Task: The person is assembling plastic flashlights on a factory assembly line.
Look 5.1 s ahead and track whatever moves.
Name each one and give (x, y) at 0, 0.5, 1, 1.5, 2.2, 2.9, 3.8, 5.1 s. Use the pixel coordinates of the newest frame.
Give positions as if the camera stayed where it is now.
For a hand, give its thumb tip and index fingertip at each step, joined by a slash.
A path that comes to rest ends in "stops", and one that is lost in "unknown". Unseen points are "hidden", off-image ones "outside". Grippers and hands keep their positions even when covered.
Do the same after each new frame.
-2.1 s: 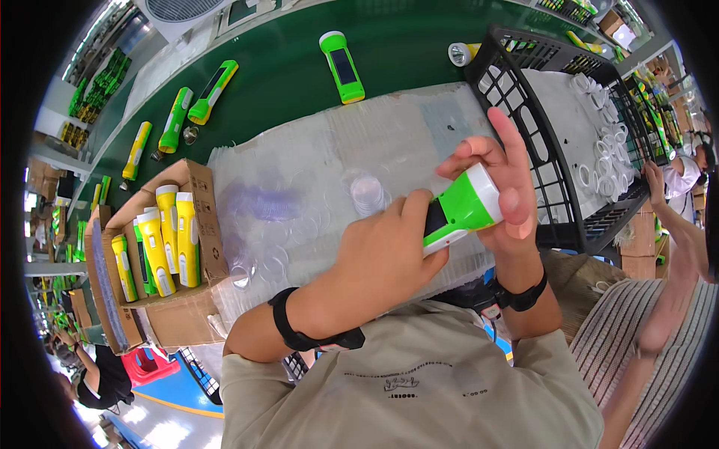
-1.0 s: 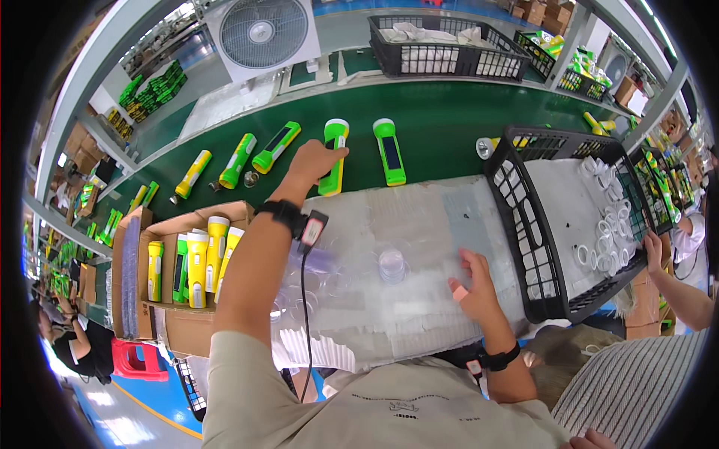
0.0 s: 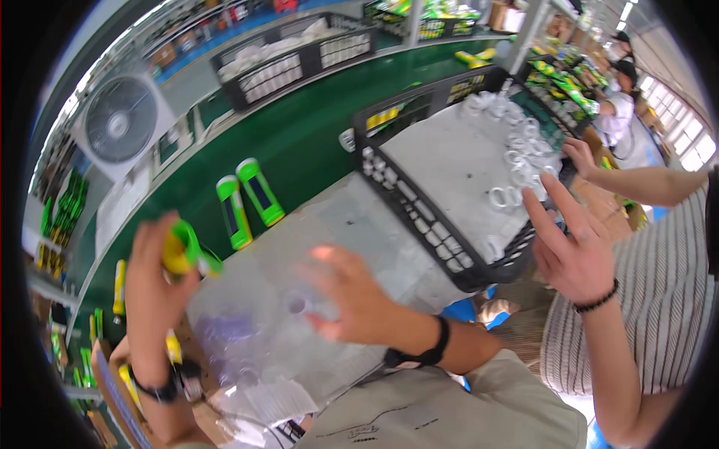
green and yellow flashlight: (189, 251) (306, 337) (343, 356) (342, 366) (354, 366) (353, 356) (351, 343) (341, 343)
clear plastic lens: hidden hidden hidden (308, 302) (353, 351) (337, 362) (330, 355) (332, 348)
left hand: (185, 271)/(171, 228) (292, 364)/(292, 334) (333, 371)/(342, 348) (350, 373)/(331, 344) (364, 387)/(345, 339) (367, 377)/(337, 339) (368, 369)/(331, 331) (363, 375)/(315, 323)
right hand: (314, 313)/(302, 271) (492, 312)/(452, 193) (353, 358)/(313, 318) (300, 295)/(300, 277) (346, 346)/(368, 329) (331, 365)/(306, 306) (313, 365)/(297, 312) (383, 372)/(337, 360)

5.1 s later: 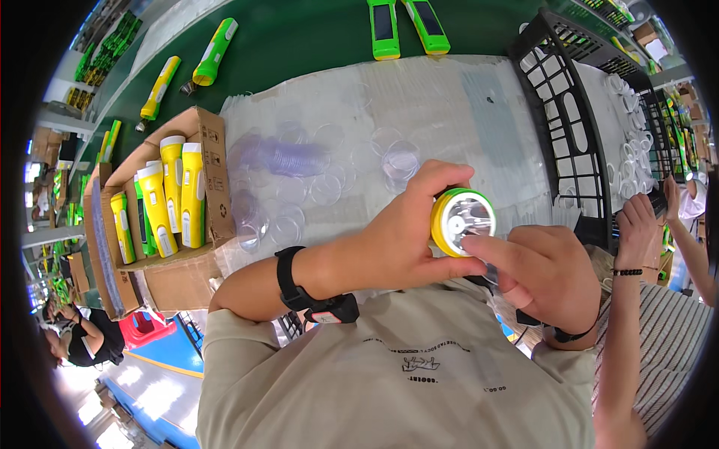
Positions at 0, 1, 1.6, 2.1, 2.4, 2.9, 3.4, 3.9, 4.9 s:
green and yellow flashlight: (461, 222) (449, 239) (450, 246) (454, 249) (452, 249) (450, 241) (448, 241) (422, 234) (441, 235)
clear plastic lens: (467, 222) (455, 239) (459, 246) (464, 250) (461, 252) (456, 243) (456, 240) (424, 235) (447, 236)
left hand: (474, 275)/(475, 179) (452, 274)/(470, 208) (454, 284)/(477, 219) (458, 290)/(474, 216) (461, 294)/(475, 216) (457, 287)/(463, 207) (455, 277)/(460, 215) (432, 279)/(429, 205) (444, 284)/(449, 196)
right hand: (504, 281)/(480, 242) (509, 294)/(474, 251) (497, 289)/(449, 251) (480, 234)/(485, 138) (463, 235)/(474, 135) (477, 232)/(463, 140) (431, 264)/(436, 155) outside (608, 131)/(595, 77)

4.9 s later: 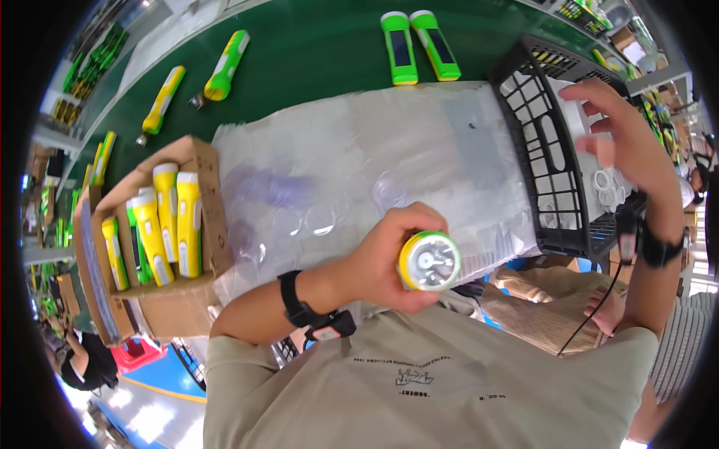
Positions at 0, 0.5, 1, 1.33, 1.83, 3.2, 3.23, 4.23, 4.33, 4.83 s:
green and yellow flashlight: (427, 262) (419, 267) (434, 258) (434, 250) (438, 246) (430, 220) (431, 213) (387, 32) stops
green and yellow flashlight: (227, 65) (227, 65) (227, 65) (227, 65) (227, 65) (227, 65) (227, 65) (237, 54) (242, 50) (403, 231)
clear plastic lens: (433, 262) (466, 267) (480, 244) (484, 240) (489, 227) hidden hidden hidden hidden hidden
white plastic ring: hidden (446, 273) (470, 247) (452, 246) (472, 235) (478, 176) (478, 176) (398, 1) stops
silver reflector cup: (198, 101) (198, 101) (198, 101) (198, 101) (198, 101) (198, 101) (198, 101) hidden hidden (343, 279)
left hand: (433, 304)/(433, 227) (456, 290)/(458, 230) (463, 284)/(463, 225) (467, 272)/(461, 216) (467, 267)/(459, 210) (435, 244)/(423, 190) (421, 234)/(414, 180) (230, 86)/(213, 79) (236, 79)/(223, 57) (357, 300)/(351, 220)
right hand: (581, 151)/(569, 101) (482, 289)/(426, 254) (446, 288)/(452, 216) (449, 298)/(436, 224) (448, 273)/(457, 199) (501, 226)/(489, 95) (496, 229)/(493, 98) (450, 205)/(453, 159) (447, 201)/(455, 151) (387, 263)/(401, 178)

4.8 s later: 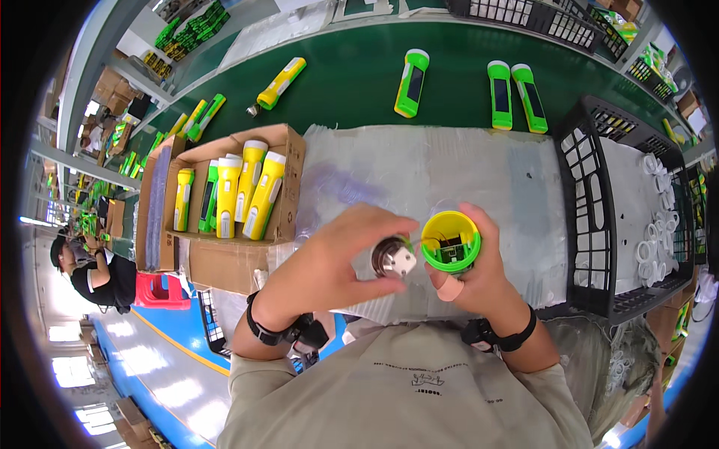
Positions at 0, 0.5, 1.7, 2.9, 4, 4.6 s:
green and yellow flashlight: (451, 241) (436, 255) (431, 264) (450, 294) (458, 310) (461, 289)
clear plastic lens: hidden hidden hidden (466, 316) (433, 307) (442, 299)
silver reflector cup: (393, 258) (432, 255) (438, 279) (458, 304) (441, 308) (451, 295)
left hand: (397, 289)/(412, 218) (442, 285)/(453, 242) (468, 331)/(473, 246) (463, 355)/(483, 300) (439, 336)/(452, 287) (447, 331)/(459, 277)
right hand: (430, 271)/(460, 201) (417, 290)/(444, 214) (518, 313)/(490, 253) (469, 331)/(488, 210) (631, 142)/(616, 123) (565, 163)/(567, 141)

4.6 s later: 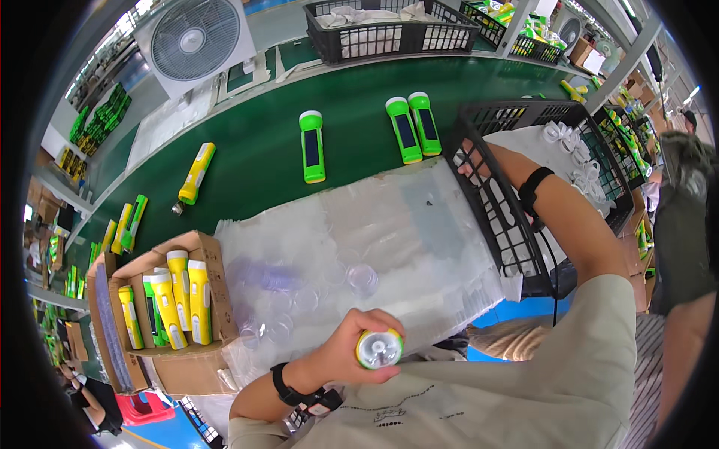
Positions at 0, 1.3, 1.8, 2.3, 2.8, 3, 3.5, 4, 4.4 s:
green and yellow flashlight: (379, 349) (370, 314) (385, 315) (401, 294) (373, 313) (375, 317) (359, 290) (378, 302) (296, 200)
clear plastic lens: (380, 350) (372, 314) (407, 317) hidden hidden hidden hidden hidden hidden
white plastic ring: hidden (437, 282) (385, 318) (396, 293) (396, 285) (400, 290) (419, 256) (409, 260) (325, 163)
silver reflector cup: (380, 350) (372, 314) hidden hidden hidden hidden hidden hidden hidden
left hand: (397, 372)/(385, 329) (392, 344)/(369, 288) (406, 334)/(396, 290) (413, 317)/(404, 281) (402, 333)/(412, 291) (407, 330)/(414, 287) (377, 298)/(357, 265) (404, 320)/(390, 284) (306, 211)/(280, 185)
right hand: (464, 172)/(461, 149) (435, 308)/(410, 265) (401, 327)/(348, 313) (397, 329)/(356, 287) (373, 327)/(349, 277) (368, 310)/(348, 287) (402, 271)/(397, 202) (395, 260)/(374, 201) (402, 251)/(414, 187)

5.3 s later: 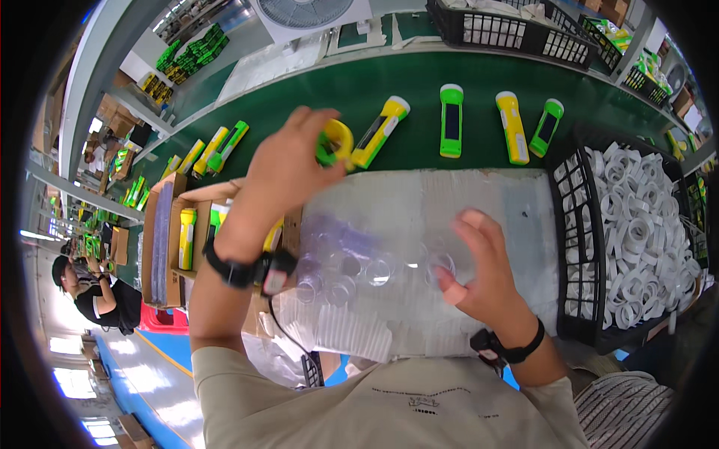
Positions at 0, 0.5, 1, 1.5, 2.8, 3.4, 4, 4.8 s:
green and yellow flashlight: (330, 144) (410, 293) (413, 317) (409, 314) (436, 355) (429, 337) (438, 340) (441, 342)
clear plastic lens: hidden hidden hidden hidden (436, 237) (454, 223) (451, 334) (452, 342)
silver reflector cup: (315, 250) (354, 315) (366, 309) (378, 304) (439, 354) (433, 337) (444, 341) (448, 342)
left hand: (336, 164)/(334, 120) (367, 335)/(361, 293) (385, 332)/(415, 310) (403, 348)/(405, 286) (447, 377)/(462, 331) (450, 357)/(447, 293) (463, 366)/(453, 286) (461, 371)/(456, 315)
right hand: (445, 266)/(453, 219) (407, 318)/(403, 261) (406, 335)/(399, 286) (404, 336)/(396, 289) (436, 243)/(439, 224) (454, 222)/(456, 220) (459, 327)/(473, 310) (463, 345)/(451, 271)

